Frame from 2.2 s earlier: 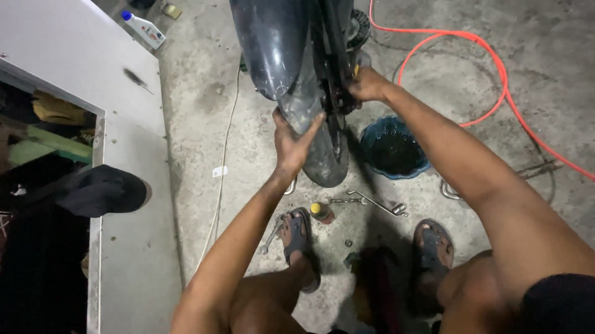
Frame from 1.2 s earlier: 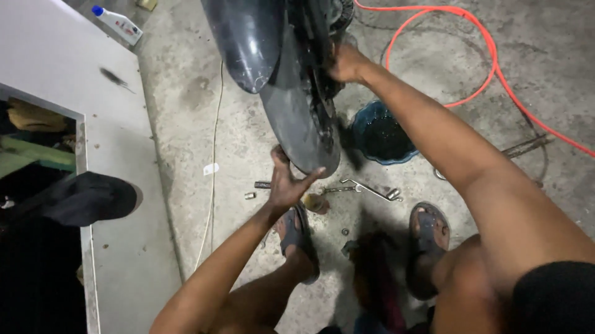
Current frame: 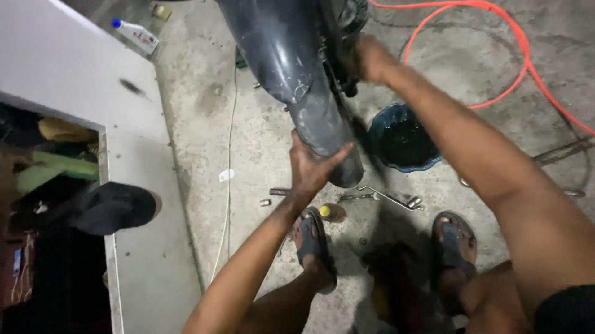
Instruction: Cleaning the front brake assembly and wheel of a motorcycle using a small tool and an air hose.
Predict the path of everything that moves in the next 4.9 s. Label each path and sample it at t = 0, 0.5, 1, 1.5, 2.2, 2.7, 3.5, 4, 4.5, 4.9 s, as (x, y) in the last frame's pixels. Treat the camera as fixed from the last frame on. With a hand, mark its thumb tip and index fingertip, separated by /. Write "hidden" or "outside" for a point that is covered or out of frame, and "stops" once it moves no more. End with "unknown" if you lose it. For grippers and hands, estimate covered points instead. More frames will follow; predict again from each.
black motorcycle front wheel: (321, 116) (316, 121) (311, 126) (311, 128) (306, 120) (311, 102) (310, 103) (303, 104) (306, 97) (298, 102)
small yellow-handled brush: hidden hidden (328, 18) (338, 1) (340, 32) (323, 28) (330, 20) (326, 35) (348, 23) (360, 27)
left hand: (353, 147)/(310, 124) (350, 154)/(305, 128) (345, 160)/(306, 133) (341, 186)/(303, 155) (332, 158)/(283, 129) (310, 115)/(307, 81) (309, 108)/(287, 68) (301, 117)/(278, 82) (296, 109)/(254, 102) (298, 137)/(234, 132)

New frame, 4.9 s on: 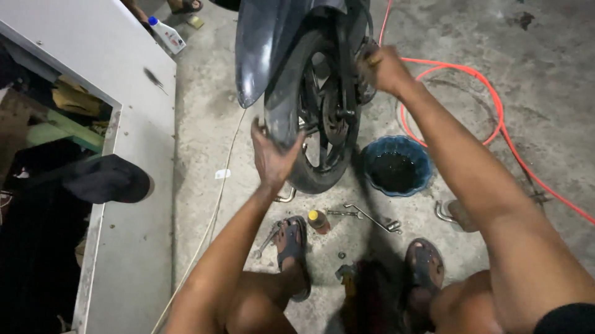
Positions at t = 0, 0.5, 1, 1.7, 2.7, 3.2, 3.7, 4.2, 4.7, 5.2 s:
small yellow-handled brush: (369, 61) (381, 81) (394, 71) (372, 80) (377, 71) (367, 81) (394, 69) (389, 69) (405, 77) (381, 75)
left hand: (306, 134)/(252, 122) (302, 126)/(263, 111) (303, 127)/(264, 111) (302, 124)/(263, 107) stops
right hand: (357, 62)/(371, 71) (367, 79)/(368, 84) (379, 68)/(381, 71) (364, 67)/(368, 72) (367, 78)/(373, 83) (362, 81)/(363, 78) (383, 60)/(385, 67) (372, 66)/(372, 73) (388, 64)/(387, 71) (369, 68)/(373, 74)

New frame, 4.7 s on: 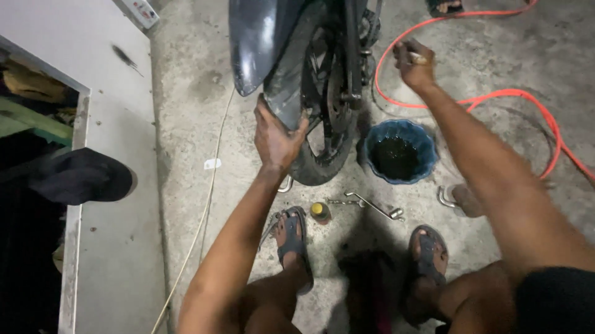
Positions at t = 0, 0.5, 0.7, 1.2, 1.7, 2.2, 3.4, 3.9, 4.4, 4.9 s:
small yellow-handled brush: (412, 58) (384, 54) (405, 38) (385, 36) (382, 33) (382, 59) (373, 42) (397, 23) (396, 40) (388, 37)
left hand: (306, 115)/(260, 95) (304, 113)/(260, 97) (303, 113)/(260, 97) (304, 113)/(258, 96) (302, 117)/(257, 97) (302, 117)/(258, 99) (301, 111)/(254, 94) (303, 83)/(284, 59) (312, 119)/(260, 100) (306, 91)/(263, 79)
right hand: (393, 43)/(392, 51) (371, 46)/(376, 53) (393, 22)/(390, 42) (369, 35)/(374, 38) (368, 33)/(373, 39) (368, 50)/(371, 46) (361, 38)/(369, 44) (390, 16)/(385, 33) (386, 36)/(387, 51) (382, 25)/(383, 43)

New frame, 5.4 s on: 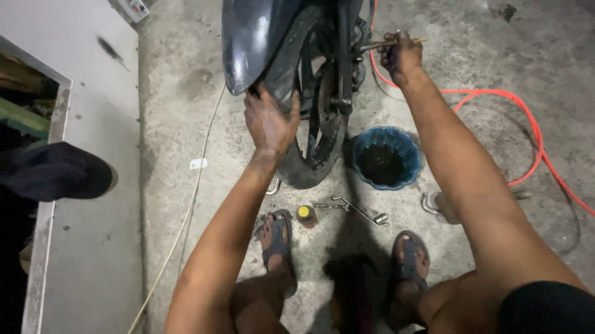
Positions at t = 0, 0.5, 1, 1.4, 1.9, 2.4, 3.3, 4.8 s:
small yellow-handled brush: (390, 43) (389, 53) (384, 58) (385, 55) (383, 67) (390, 45) (386, 47) (383, 75)
left hand: (297, 94)/(261, 80) (297, 94)/(262, 80) (295, 96)/(260, 83) (296, 94)/(261, 81) (296, 94)/(261, 80) (297, 136)/(252, 117) (307, 108)/(256, 95) (300, 120)/(244, 102)
right hand: (396, 34)/(389, 38) (384, 49)/(386, 56) (377, 49)/(377, 54) (385, 45)/(382, 49) (382, 54)/(379, 59) (396, 33)/(382, 45) (382, 42)/(375, 51) (374, 69)/(371, 82)

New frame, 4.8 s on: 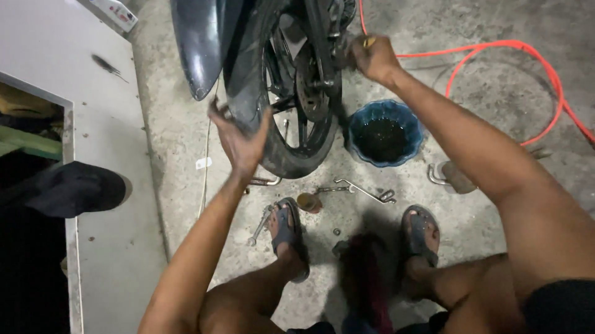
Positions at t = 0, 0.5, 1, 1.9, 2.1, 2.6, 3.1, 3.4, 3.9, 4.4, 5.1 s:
small yellow-handled brush: (360, 47) (350, 110) (343, 93) (351, 49) (360, 59) (367, 74) (354, 29) (348, 34) (367, 64) (361, 157) (361, 170)
orange air hose with red blow gun: (521, 45) (521, 45) (521, 45) (521, 45) (521, 45) (521, 45) (521, 45) (521, 45) (521, 45) (521, 45) (496, 45)
left hand: (271, 110)/(215, 100) (269, 90)/(222, 82) (268, 91)/(222, 86) (267, 92)/(224, 88) (265, 90)/(228, 86) (269, 91)/(231, 87) (266, 95)/(226, 90) (265, 101)/(226, 94) (255, 120)/(220, 109) (245, 120)/(214, 105) (298, 148)/(296, 131)
right hand: (350, 43)/(349, 56) (335, 108)/(334, 112) (331, 91)/(328, 95) (340, 46)/(339, 55) (347, 54)/(355, 72) (359, 63)/(356, 78) (342, 20)/(342, 41) (330, 32)/(325, 45) (355, 68)/(364, 83) (351, 160)/(351, 159) (440, 78)/(450, 48)

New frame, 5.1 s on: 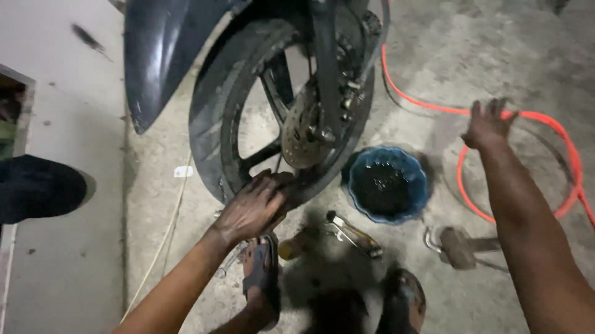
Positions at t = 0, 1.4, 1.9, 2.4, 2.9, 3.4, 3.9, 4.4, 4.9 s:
black motorcycle front wheel: (282, 109) (292, 116) stops
orange air hose with red blow gun: (525, 115) outside (553, 294) (488, 259) (451, 194) (468, 162) (476, 194) (461, 221) (574, 298)
left hand: (288, 211)/(288, 189) outside outside (440, 156)/(431, 156) (412, 126)/(408, 126) (410, 120)/(405, 124) (433, 100)/(457, 123) (493, 146)/(490, 153) (527, 73)/(564, 115)

